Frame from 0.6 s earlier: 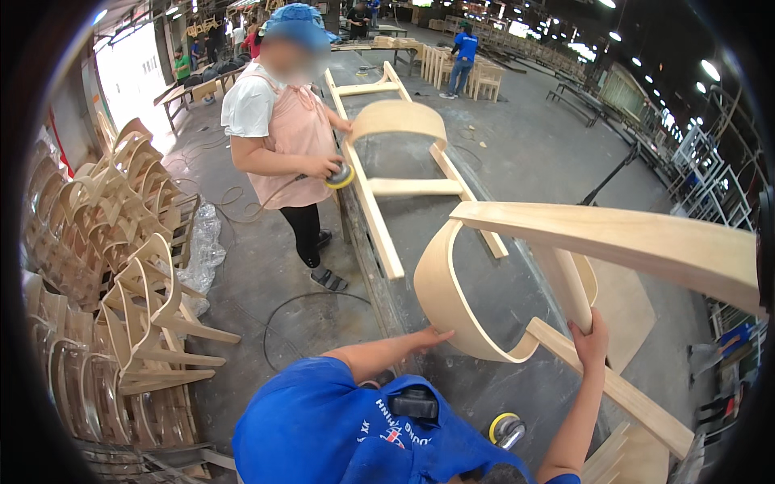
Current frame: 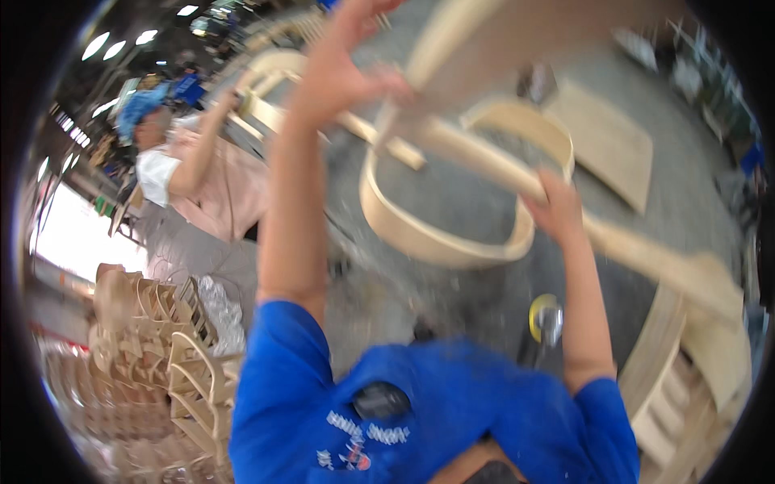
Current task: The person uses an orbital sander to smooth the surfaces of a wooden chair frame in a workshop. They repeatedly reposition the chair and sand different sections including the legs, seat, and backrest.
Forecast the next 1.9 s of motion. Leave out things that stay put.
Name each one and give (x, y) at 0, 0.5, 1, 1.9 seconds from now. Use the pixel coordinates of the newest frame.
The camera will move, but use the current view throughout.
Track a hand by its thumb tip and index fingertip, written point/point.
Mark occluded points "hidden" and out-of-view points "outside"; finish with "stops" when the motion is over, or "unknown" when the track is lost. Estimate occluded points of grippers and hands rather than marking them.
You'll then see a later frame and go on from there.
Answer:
wooden chair frame: (466, 163) (528, 184) (517, 193) (504, 193)
orbital sander with yellow pad: (546, 321) (546, 321) (538, 295) (509, 266)
left hand: (421, 78)/(385, 6) (350, 15)/(423, 31) (252, 78)/(363, 38) (241, 100)/(357, 47)
right hand: (525, 192)/(535, 173) (556, 291)/(574, 275) (535, 309)/(552, 285) (509, 280)/(518, 250)

